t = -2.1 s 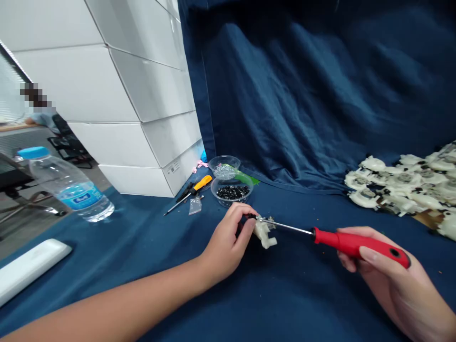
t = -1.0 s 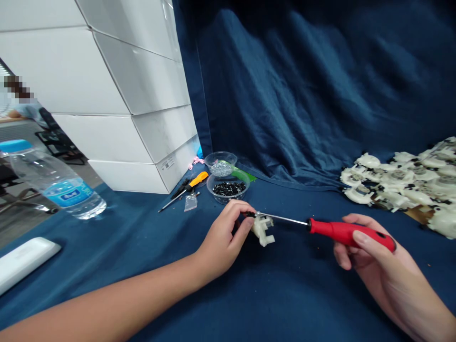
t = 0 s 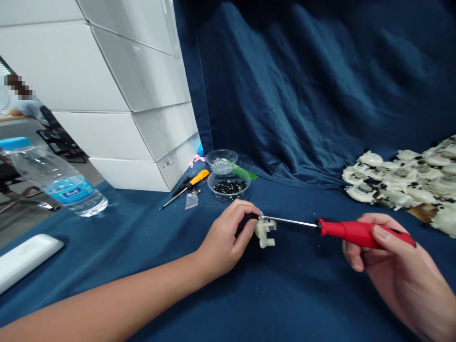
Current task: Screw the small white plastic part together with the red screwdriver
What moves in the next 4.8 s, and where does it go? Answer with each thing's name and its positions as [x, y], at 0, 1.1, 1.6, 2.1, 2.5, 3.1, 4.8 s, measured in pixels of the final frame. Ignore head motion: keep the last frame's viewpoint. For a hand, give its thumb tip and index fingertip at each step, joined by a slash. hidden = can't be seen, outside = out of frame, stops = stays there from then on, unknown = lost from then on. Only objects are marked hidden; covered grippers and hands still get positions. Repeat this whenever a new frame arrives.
red screwdriver: [342, 230] [351, 231] [353, 232] [352, 233] [354, 232] [344, 229] [348, 228]
right hand: [365, 226]/[360, 224] [376, 227]/[377, 225] [383, 223]/[385, 235] [383, 226]/[382, 236] [385, 226]/[383, 233] [377, 235]/[372, 217] [382, 240]/[378, 220]

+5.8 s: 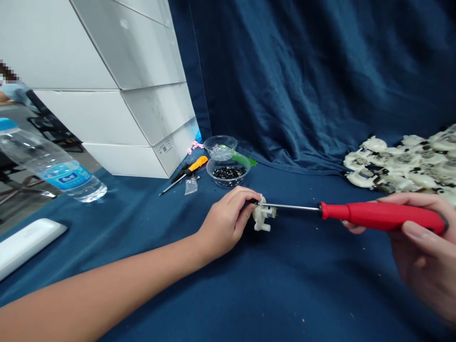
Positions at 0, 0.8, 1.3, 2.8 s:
red screwdriver: [352, 213] [352, 213] [345, 211] [334, 207]
left hand: [253, 206]/[262, 202] [253, 207]/[262, 203] [253, 204]/[262, 201] [274, 231]/[268, 197]
right hand: [390, 220]/[393, 202] [387, 211]/[380, 202] [379, 216]/[373, 201] [362, 204]/[350, 204]

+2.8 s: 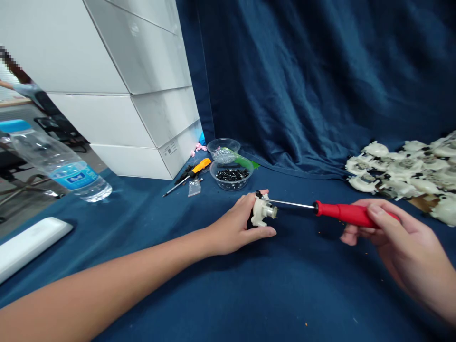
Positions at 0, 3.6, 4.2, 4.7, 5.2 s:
red screwdriver: [336, 211] hidden hidden [313, 225] [313, 221]
small white plastic part: [261, 210] [249, 217] [245, 215] stops
left hand: [277, 233]/[271, 199] [251, 223]/[250, 213] [248, 221]/[247, 213] stops

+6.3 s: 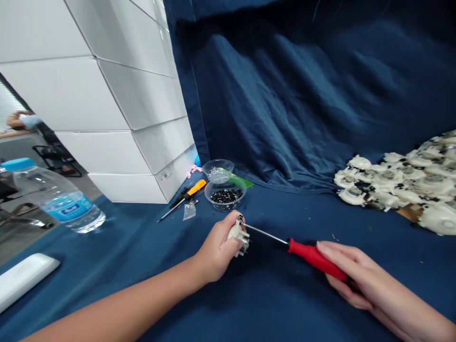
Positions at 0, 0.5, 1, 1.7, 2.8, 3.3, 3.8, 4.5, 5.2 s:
left hand: [241, 243]/[243, 233] [242, 239]/[244, 232] [244, 243]/[246, 233] [247, 245]/[247, 237] [243, 238]/[243, 233] [245, 234]/[246, 230] [250, 231]/[247, 230] [250, 229]/[250, 230] [248, 237]/[252, 231]
right hand: [315, 242]/[323, 270] [312, 266]/[308, 255] [311, 263]/[316, 260] [311, 258]/[313, 263] [306, 263]/[302, 255] unknown

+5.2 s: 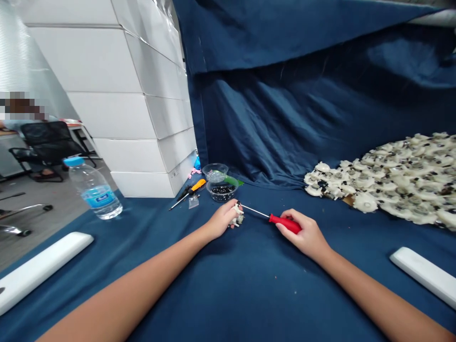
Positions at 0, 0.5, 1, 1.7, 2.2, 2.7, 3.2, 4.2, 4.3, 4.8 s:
red screwdriver: [274, 219] [284, 223] [280, 223] [279, 216] [274, 223] [275, 224] [277, 221] [277, 224] [277, 225] [277, 221]
left hand: [240, 215]/[242, 212] [236, 225]/[239, 221] [236, 222]/[239, 218] [236, 215]/[237, 212] [240, 217]/[241, 212] [240, 220]/[242, 215] [240, 221]/[241, 217] [240, 221]/[241, 219] [241, 222]/[241, 219] [241, 217]/[241, 215]
right hand: [280, 224]/[281, 222] [289, 226]/[289, 227] [285, 225]/[286, 228] [285, 226]/[285, 219] [281, 231]/[281, 225] [282, 232]/[281, 225] [285, 229]/[281, 219] [283, 227]/[288, 239] [284, 227]/[288, 238] [284, 234]/[283, 222]

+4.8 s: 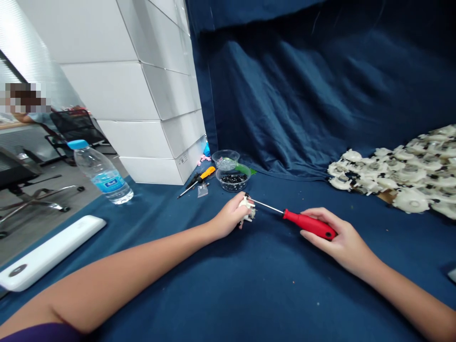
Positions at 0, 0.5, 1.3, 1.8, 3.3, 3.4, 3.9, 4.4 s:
red screwdriver: [294, 217] [291, 217] [288, 210] [286, 206] [297, 206] [296, 218] [296, 230] [298, 233]
small white plastic part: [247, 209] [244, 210] [244, 206] [244, 203] [250, 207] [249, 206] [246, 202] [259, 201]
left hand: [252, 210]/[252, 207] [249, 210]/[249, 209] [248, 206]/[249, 203] [247, 200]/[248, 198] [254, 204]/[256, 200] [252, 200]/[253, 196] [246, 191]/[245, 190] [254, 201]/[258, 193]
right hand: [303, 232]/[301, 218] [302, 231]/[298, 217] [302, 226]/[305, 215] [299, 221]/[298, 210] [316, 196]/[314, 191] [311, 200]/[310, 196] [303, 214]/[301, 210] [305, 216]/[300, 214]

